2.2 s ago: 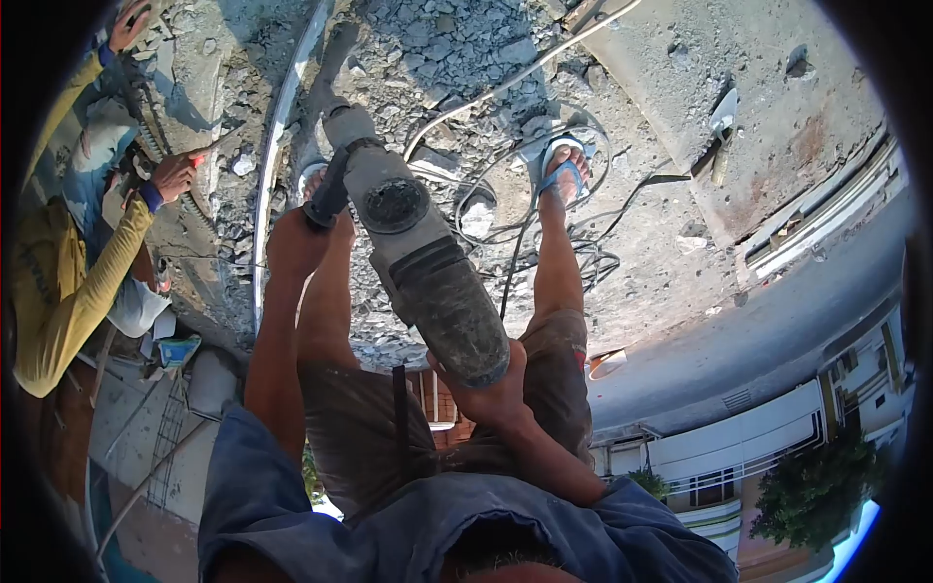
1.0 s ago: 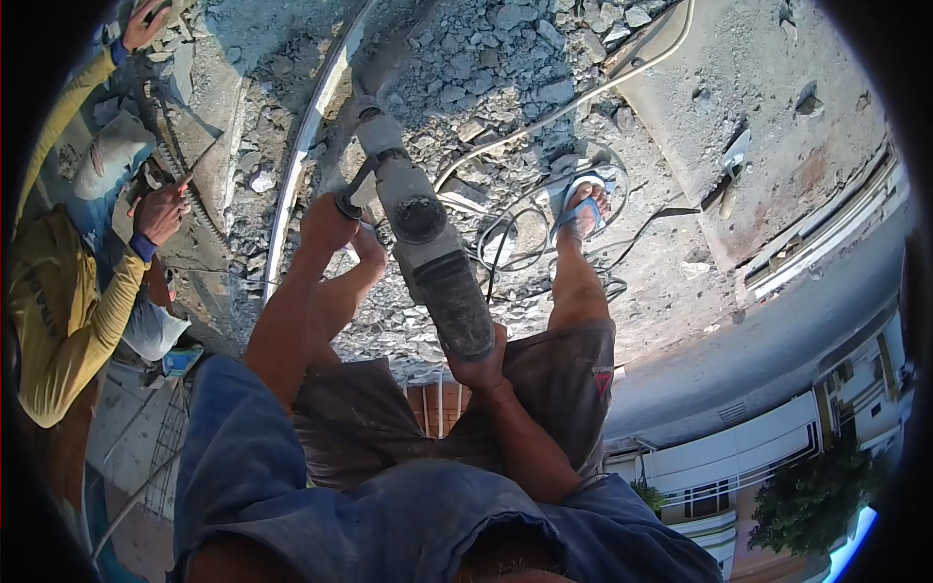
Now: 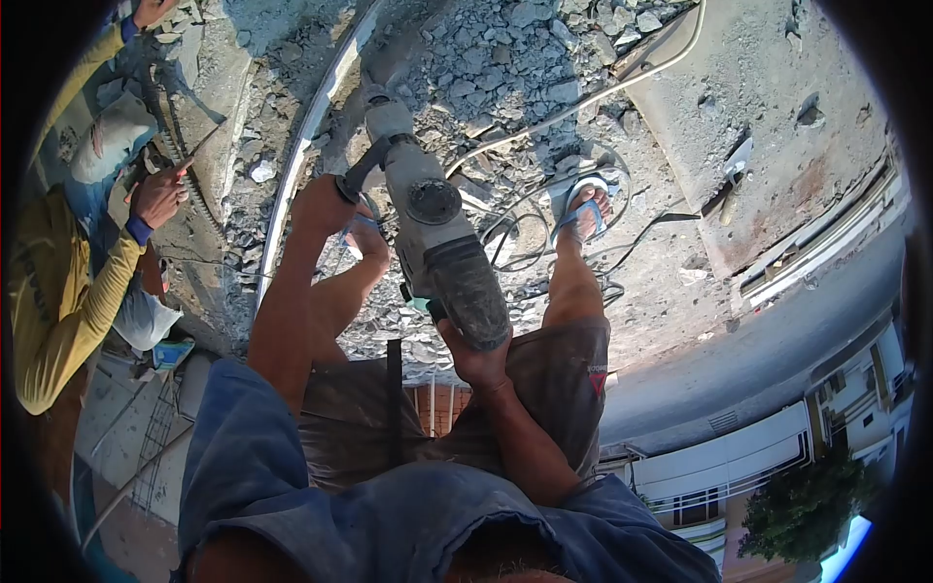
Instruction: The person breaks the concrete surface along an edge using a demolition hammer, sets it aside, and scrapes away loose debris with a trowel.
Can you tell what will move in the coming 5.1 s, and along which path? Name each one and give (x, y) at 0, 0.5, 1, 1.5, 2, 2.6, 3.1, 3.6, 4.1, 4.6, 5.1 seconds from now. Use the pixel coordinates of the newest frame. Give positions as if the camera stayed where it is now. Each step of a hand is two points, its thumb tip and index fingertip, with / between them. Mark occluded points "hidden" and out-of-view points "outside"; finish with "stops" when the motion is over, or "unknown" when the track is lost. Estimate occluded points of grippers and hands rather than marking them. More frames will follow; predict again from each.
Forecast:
gray and teal demolition hammer: (436, 222) (437, 218) (437, 217) (492, 155) (423, 199) (501, 243) (450, 169) (448, 191) (469, 256) (394, 239) (444, 220)
left hand: (359, 194)/(342, 193) (350, 186)/(334, 184) (346, 183)/(330, 181) (360, 136)/(342, 135) (353, 179)/(334, 180) (380, 200)/(363, 195) (351, 161)/(332, 161) (356, 169)/(337, 174) (373, 227)/(354, 231) (329, 204)/(313, 204) (361, 223)/(340, 223)
right hand: (440, 320)/(451, 301) (440, 318)/(449, 299) (441, 313)/(451, 301) (530, 204)/(545, 192) (448, 293)/(456, 275) (511, 365)/(522, 342) (461, 262)/(476, 245) (457, 271)/(470, 251) (497, 370)/(504, 341) (417, 322)/(426, 308) (490, 306)/(494, 295)

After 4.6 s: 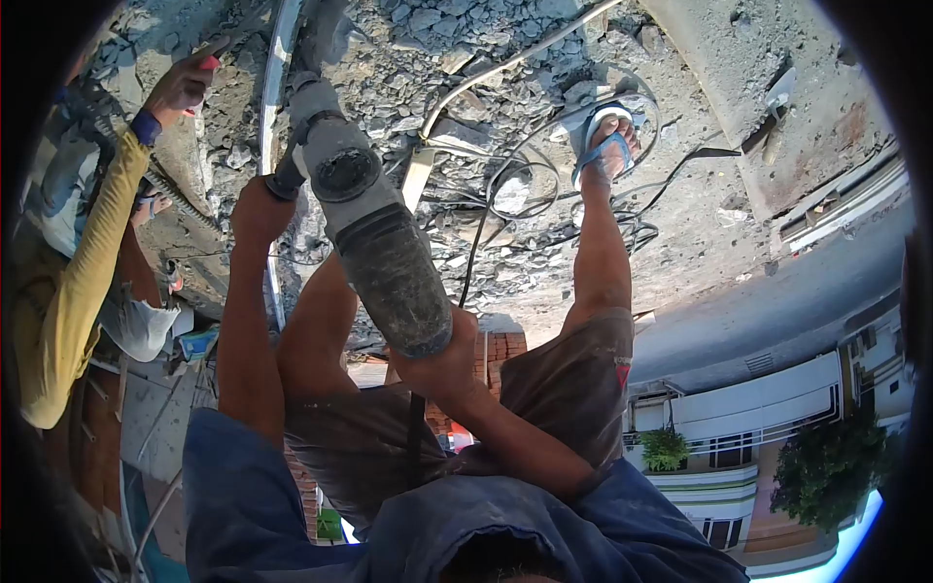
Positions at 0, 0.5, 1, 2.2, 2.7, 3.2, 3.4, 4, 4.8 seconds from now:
gray and teal demolition hammer: (363, 213) (418, 181) (426, 184) (484, 39) (469, 113) (418, 160) (461, 218) (389, 168) (396, 165)
left hand: (293, 183)/(278, 186) (329, 198)/(309, 202) (333, 151)/(309, 156) (285, 45)/(271, 57) (347, 108)/(317, 113) (341, 128)/(308, 130) (345, 181)/(319, 186) (314, 157)/(298, 153) (309, 146)/(289, 144)
right hand: (389, 320)/(400, 300) (478, 294)/(483, 277) (500, 362)/(517, 312) (575, 27)/(614, 26) (530, 232)/(552, 208) (478, 297)/(490, 260) (531, 363)/(540, 327) (437, 331)/(463, 280) (427, 291)/(438, 263)

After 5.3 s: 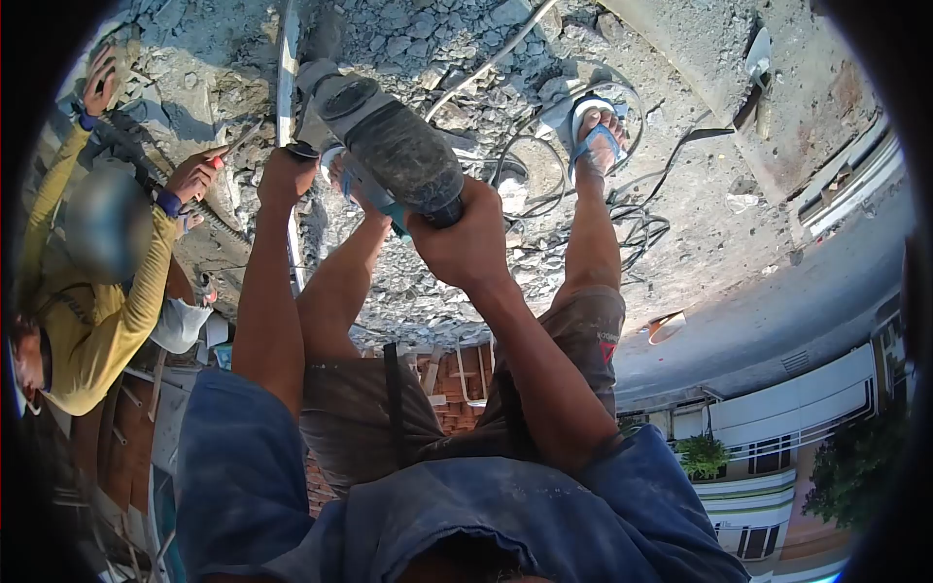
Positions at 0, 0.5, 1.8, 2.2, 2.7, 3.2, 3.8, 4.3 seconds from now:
gray and teal demolition hammer: (373, 134) (400, 208) (357, 156) (378, 188) (400, 166) (356, 174) (427, 157) (431, 107)
left hand: (319, 156)/(305, 162) (334, 192)/(316, 197) (316, 162)/(304, 162) (316, 176)/(311, 183) (334, 167)/(315, 170) (306, 163)/(301, 164) (353, 148)/(329, 154) (353, 122)/(329, 132)
right hand: (418, 205)/(428, 199) (460, 323)/(469, 294) (408, 238)/(412, 212) (451, 292)/(463, 255) (471, 258)/(488, 241) (411, 255)/(423, 229) (504, 265)/(514, 234) (504, 191)/(515, 172)

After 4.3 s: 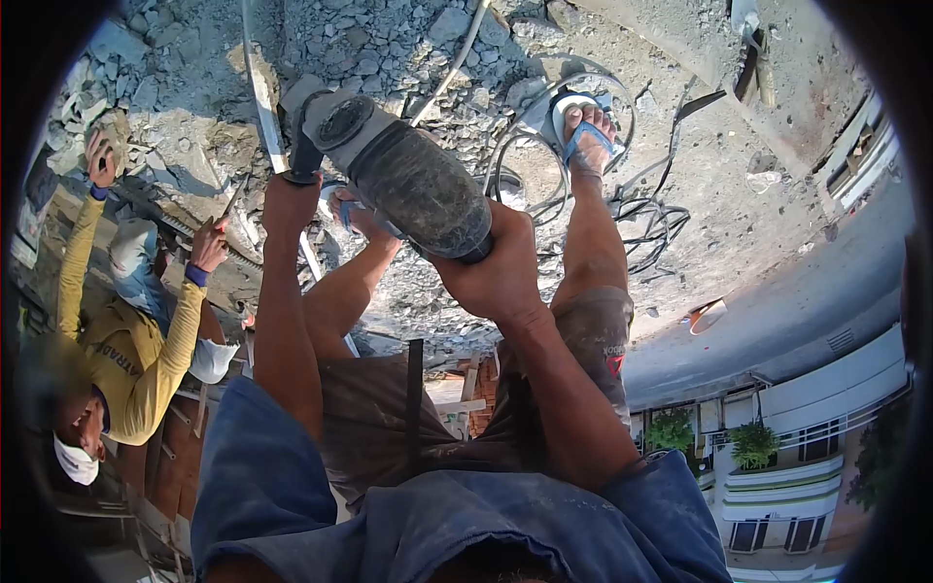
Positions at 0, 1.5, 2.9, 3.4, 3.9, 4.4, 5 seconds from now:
gray and teal demolition hammer: (373, 153) (386, 161) (373, 165) (404, 199) (387, 189) (391, 160) (373, 190)
left hand: (320, 173)/(304, 184) (312, 177)/(295, 184) (306, 178)/(289, 185) (332, 223)/(317, 231) (322, 198)/(307, 206) (338, 176)/(326, 189) (325, 186)/(310, 193)
right hand: (427, 239)/(440, 215) (420, 243)/(428, 220) (398, 254)/(412, 228) (441, 299)/(444, 263) (437, 285)/(441, 249) (444, 239)/(449, 208) (412, 277)/(417, 243)

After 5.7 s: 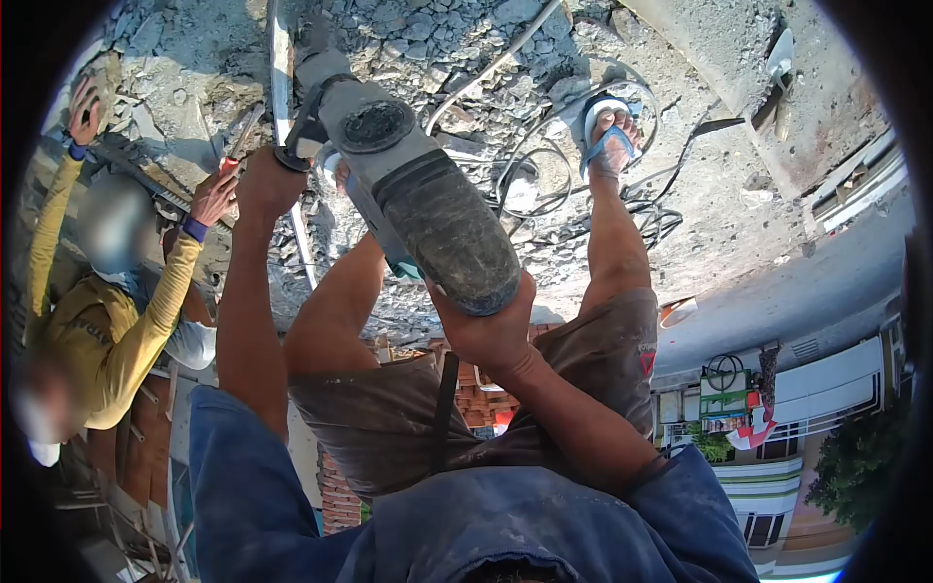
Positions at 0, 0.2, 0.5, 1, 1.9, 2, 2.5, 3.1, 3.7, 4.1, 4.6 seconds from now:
gray and teal demolition hammer: (402, 168) (391, 203) (426, 148) (401, 137) (432, 159) (430, 150) (407, 131) (524, 158) (392, 220) (346, 226) (293, 214)
left hand: (311, 155)/(289, 158) (327, 169)/(312, 172) (341, 148)/(323, 158) (340, 143)/(320, 151) (336, 160)/(317, 163) (337, 156)/(319, 159) (330, 144)/(307, 148) (345, 145)/(318, 154) (328, 187)/(324, 185) (316, 206)/(310, 206) (276, 181)/(269, 185)
right hand: (428, 283)/(446, 254) (434, 301)/(442, 260) (472, 256)/(480, 222) (475, 242)/(487, 207) (485, 254)/(492, 226) (489, 249)/(493, 220) (472, 232)/(477, 207) (586, 203)/(596, 194) (462, 340)/(482, 305) (394, 382)/(405, 338) (303, 374)/(311, 330)

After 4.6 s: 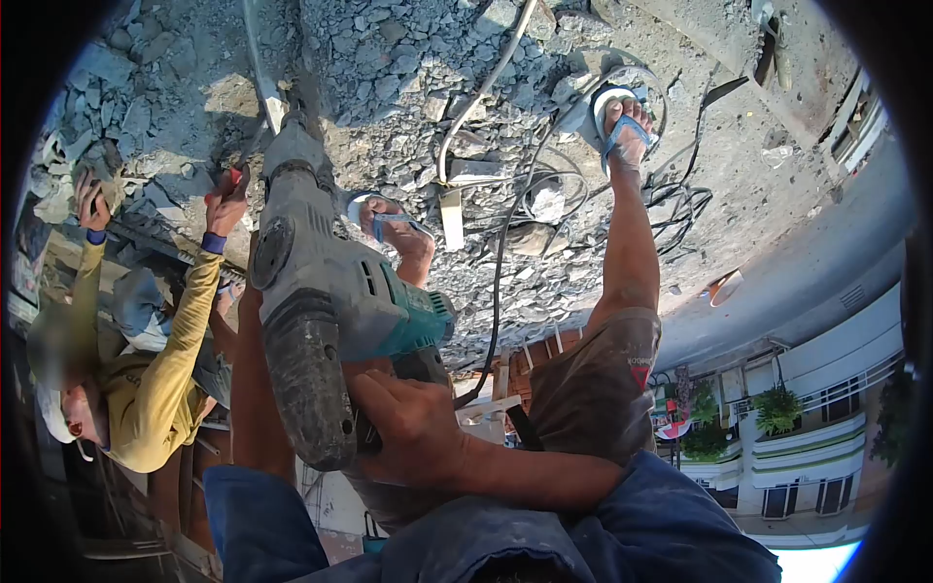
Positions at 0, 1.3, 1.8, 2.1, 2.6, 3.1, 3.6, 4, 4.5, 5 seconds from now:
gray and teal demolition hammer: (321, 271) (398, 263) (468, 82) (437, 209) (457, 297) (390, 248) (482, 132) (453, 248) (410, 235) (459, 210)
left hand: (299, 238)/(293, 242) (339, 231)/(333, 234) (380, 147)/(375, 168) (393, 208)/(385, 225) (386, 261)/(372, 273) (340, 235)/(325, 246) (359, 171)/(341, 190) (391, 260)/(383, 267) (341, 209)/(325, 209) (367, 196)/(348, 200)
right hand: (354, 430)/(355, 389) (482, 385)/(503, 354) (562, 128)/(559, 96) (551, 296)/(557, 252) (572, 413)/(573, 366) (479, 374)/(489, 317) (588, 201)/(594, 173) (556, 336)/(558, 306) (484, 363)/(505, 323) (512, 307)/(521, 281)

